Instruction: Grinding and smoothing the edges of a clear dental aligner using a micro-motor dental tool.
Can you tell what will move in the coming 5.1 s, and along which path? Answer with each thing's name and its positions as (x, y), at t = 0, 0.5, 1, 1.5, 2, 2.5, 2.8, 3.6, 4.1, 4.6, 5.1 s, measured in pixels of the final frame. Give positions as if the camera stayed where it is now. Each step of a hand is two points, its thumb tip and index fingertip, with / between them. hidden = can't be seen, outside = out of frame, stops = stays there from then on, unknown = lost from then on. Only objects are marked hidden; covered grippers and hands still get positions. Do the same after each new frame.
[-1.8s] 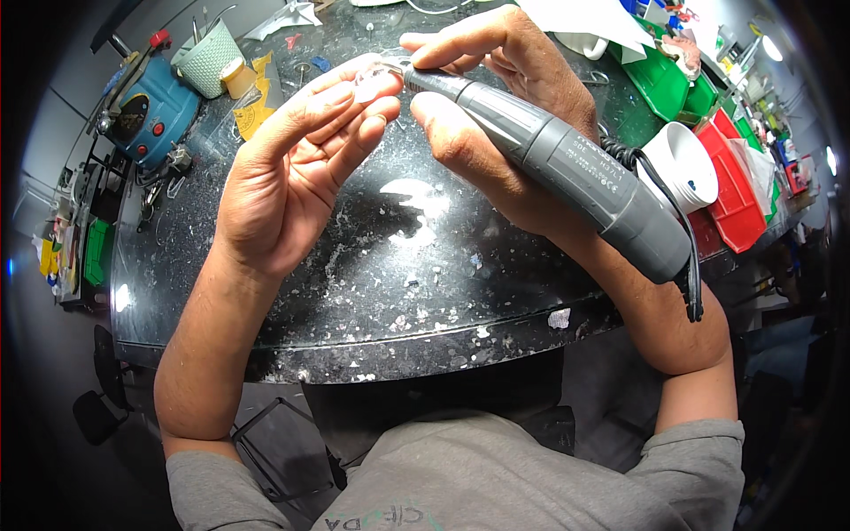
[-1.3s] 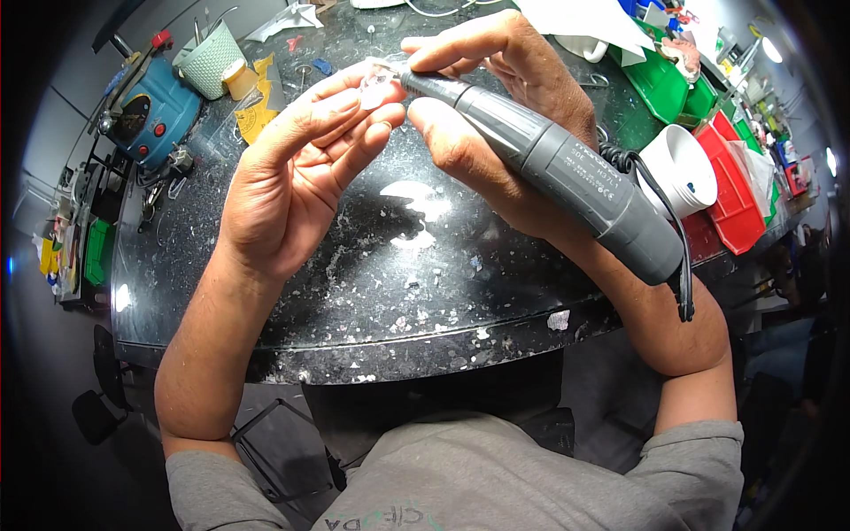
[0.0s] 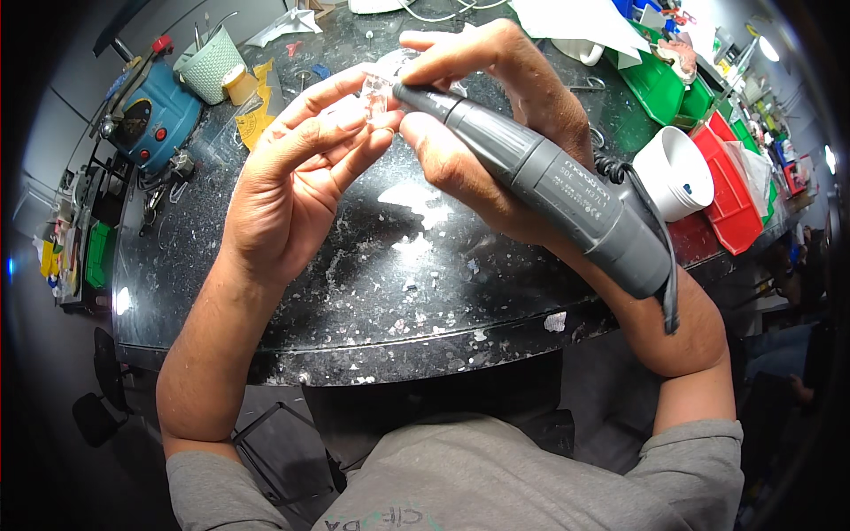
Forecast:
gray micro-motor handpiece: (538, 170) (532, 168) (529, 165) (531, 171) (534, 170) (532, 168) (535, 165) (535, 172) (537, 178) (555, 143) (570, 116)
clear dental aligner: (379, 90) (374, 87) (375, 91) (374, 88) (380, 91) (376, 90) (373, 87) (378, 91) (379, 98) (370, 99) (379, 73)
left hand: (334, 114)/(365, 79) (334, 117)/(366, 81) (329, 115)/(363, 76) (336, 120)/(366, 76) (349, 125)/(370, 76) (351, 127)/(369, 73) (346, 127)/(366, 70) (376, 140)/(366, 69) (385, 148)/(368, 69) (396, 154)/(385, 74) (370, 137)/(399, 91)
right hand: (408, 148)/(426, 73) (404, 147)/(424, 76) (398, 146)/(417, 80) (405, 148)/(425, 75) (406, 146)/(430, 71) (404, 146)/(426, 76) (418, 136)/(433, 60) (412, 144)/(427, 70) (405, 150)/(432, 76) (418, 102)/(455, 20) (446, 67)/(449, 31)

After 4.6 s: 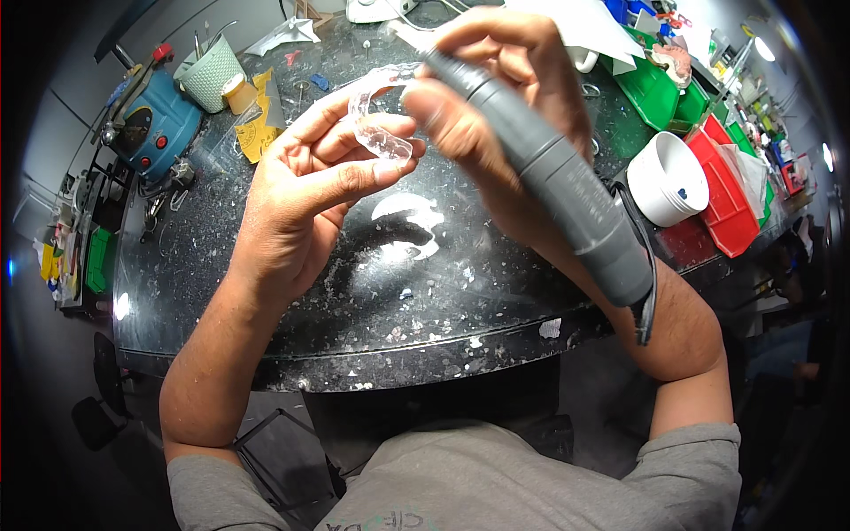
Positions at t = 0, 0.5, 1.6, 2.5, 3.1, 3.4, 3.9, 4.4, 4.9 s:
gray micro-motor handpiece: (547, 155) (564, 126) (545, 145) (525, 167) (519, 177) (518, 176) (524, 176) (530, 178) (529, 164)
clear dental aligner: (367, 112) (375, 86) (376, 137) (378, 111) stops
left hand: (392, 166)/(382, 86) (367, 150)/(395, 103) (340, 123)/(378, 114) (338, 119)/(366, 91) (343, 124)/(368, 92) (341, 125)/(371, 94) (347, 123)/(367, 87) (346, 124)/(363, 82) (360, 135)/(367, 90)
right hand: (413, 116)/(448, 34) (441, 79)/(444, 43) (430, 100)/(421, 54) (423, 128)/(418, 73) (418, 144)/(404, 94) (418, 146)/(405, 94) (408, 155)/(399, 100) (415, 152)/(403, 101) (419, 146)/(406, 86)

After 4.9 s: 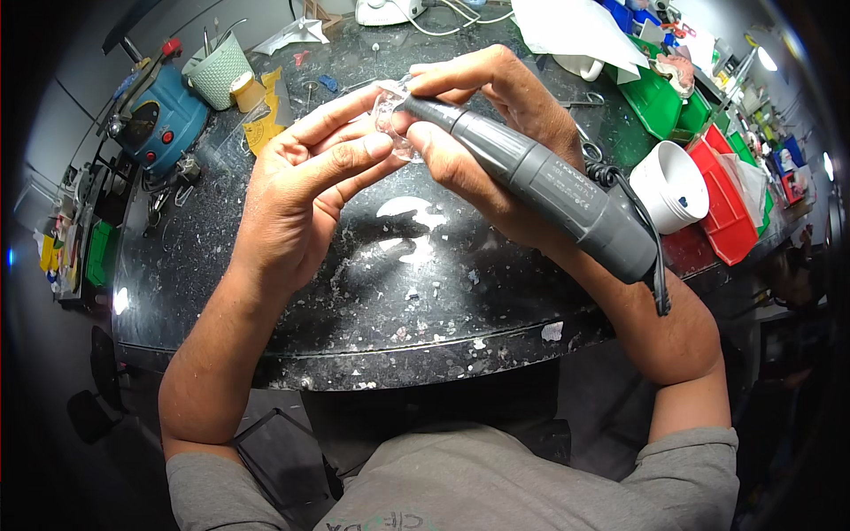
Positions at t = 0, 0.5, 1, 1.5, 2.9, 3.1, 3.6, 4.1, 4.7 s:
gray micro-motor handpiece: (537, 170) (538, 177) (534, 181) (545, 175) (553, 162) (578, 161) (530, 213) (534, 221) (537, 223)
clear dental aligner: (388, 117) (385, 115) (384, 112) (386, 113) (417, 149) (413, 146) (384, 115) (382, 112) (387, 103)
left hand: (373, 136)/(378, 92) (372, 139)/(378, 90) (376, 146)/(374, 87) (378, 145)/(375, 86) (392, 154)/(413, 123) (377, 137)/(398, 114) (366, 139)/(382, 107) (366, 139)/(373, 105) (376, 146)/(371, 101)
right hand: (430, 149)/(420, 90) (441, 142)/(426, 89) (430, 150)/(427, 89) (433, 134)/(441, 73) (430, 119)/(433, 62) (458, 101)/(440, 54) (417, 162)/(422, 102) (413, 174)/(411, 125) (417, 173)/(421, 118)

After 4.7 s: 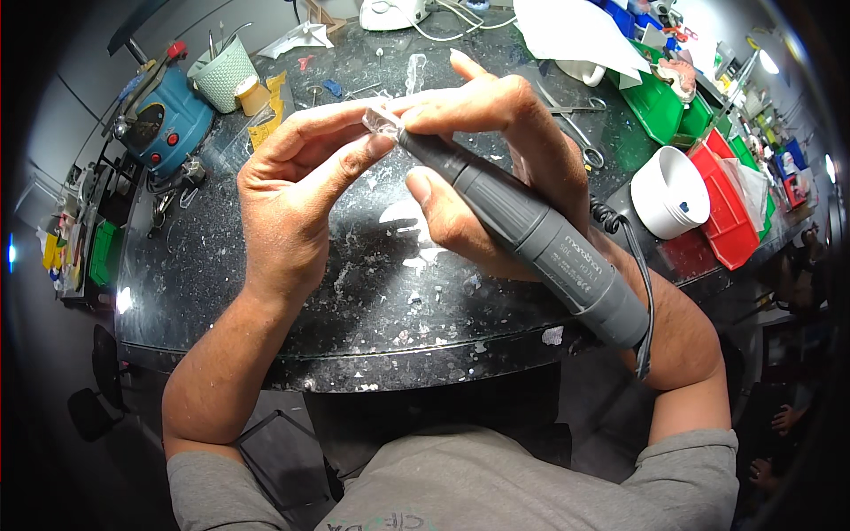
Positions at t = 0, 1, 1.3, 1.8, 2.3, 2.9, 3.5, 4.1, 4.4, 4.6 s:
gray micro-motor handpiece: (537, 230) (539, 212) (526, 221) (524, 232) (532, 222) (508, 243) (507, 252) (577, 154) stops
clear dental aligner: (389, 110) (377, 92) (378, 90) (376, 89) (378, 91) (373, 88) (368, 87) (399, 100) (414, 97) (407, 102)
left hand: (379, 153)/(374, 109) (352, 132)/(337, 109) (359, 139)/(333, 115) (370, 149)/(333, 129) (370, 145)/(337, 129) (366, 148)/(346, 129) (365, 146)/(341, 129) (386, 155)/(363, 134) (392, 148)/(383, 132) (378, 139)/(377, 135)
right hand: (419, 180)/(423, 127) (417, 178)/(437, 109) (411, 189)/(423, 119) (434, 186)/(411, 127) (436, 182)/(417, 121) (403, 207)/(396, 149) (415, 195)/(394, 143) (441, 106)/(450, 52) (445, 110)/(452, 57) (443, 105)/(445, 65)

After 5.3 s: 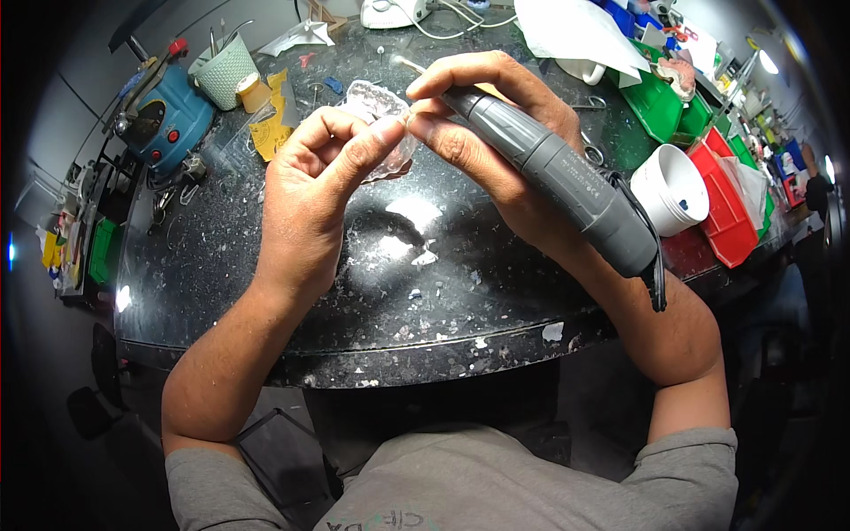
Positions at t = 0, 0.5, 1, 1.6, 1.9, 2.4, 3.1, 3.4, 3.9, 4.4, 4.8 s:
gray micro-motor handpiece: (556, 167) (561, 114) (615, 123) (544, 193) (546, 192) (549, 190) (546, 187) (544, 187) (593, 144) (616, 165) (557, 220)
clear dental aligner: (386, 122) (425, 127) (409, 67) (385, 65) (385, 65) (388, 66) (391, 70) (393, 75) (412, 93) (401, 105) (380, 108)
left hand: (382, 129)/(379, 142) (379, 136)/(373, 87) (361, 134)/(351, 113) (353, 135)/(344, 116) (354, 137)/(345, 118) (359, 139)/(347, 120) (364, 143)/(352, 122) (363, 144)/(351, 125) (380, 143)/(364, 113) (357, 130)/(357, 86) (355, 137)/(351, 93)
right hand: (430, 129)/(424, 89) (448, 105)/(425, 93) (517, 57)/(486, 46) (443, 153)/(433, 98) (413, 170)/(431, 92) (421, 155)/(433, 88) (431, 159)/(423, 102) (420, 172)/(412, 112) (473, 82)/(488, 30) (463, 95)/(468, 31) (420, 168)/(425, 105)

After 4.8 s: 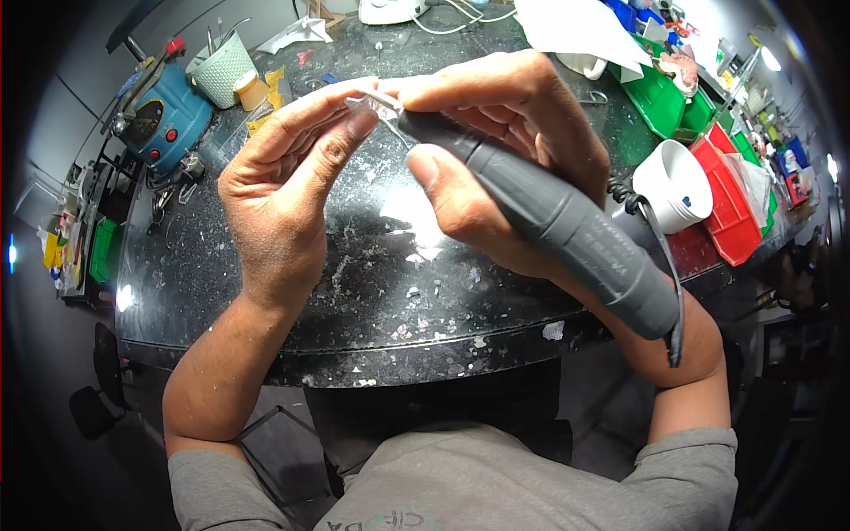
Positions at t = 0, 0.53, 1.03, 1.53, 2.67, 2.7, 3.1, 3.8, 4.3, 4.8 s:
gray micro-motor handpiece: (558, 216) (544, 232) (546, 235) (552, 220) (621, 170) (625, 171) (568, 145) (537, 231) (551, 232) (544, 183)
clear dental aligner: (376, 104) (371, 100) (361, 98) (365, 87) (399, 113) (395, 115) (386, 112) (374, 112) (376, 114) (392, 125)
left hand: (351, 133)/(347, 88) (366, 136)/(353, 99) (369, 136)/(349, 100) (359, 136)/(347, 99) (364, 127)/(357, 86) (361, 123)/(357, 81) (366, 126)/(376, 72) (369, 143)/(389, 93) (379, 150)/(396, 98) (411, 156)/(412, 99)
right hand: (416, 164)/(420, 99) (407, 187)/(399, 129) (409, 195)/(402, 138) (426, 192)/(415, 125) (484, 109)/(473, 38) (499, 89)/(484, 22) (422, 129)/(425, 72) (426, 182)/(418, 120) (415, 182)/(409, 136) (421, 137)/(419, 68)

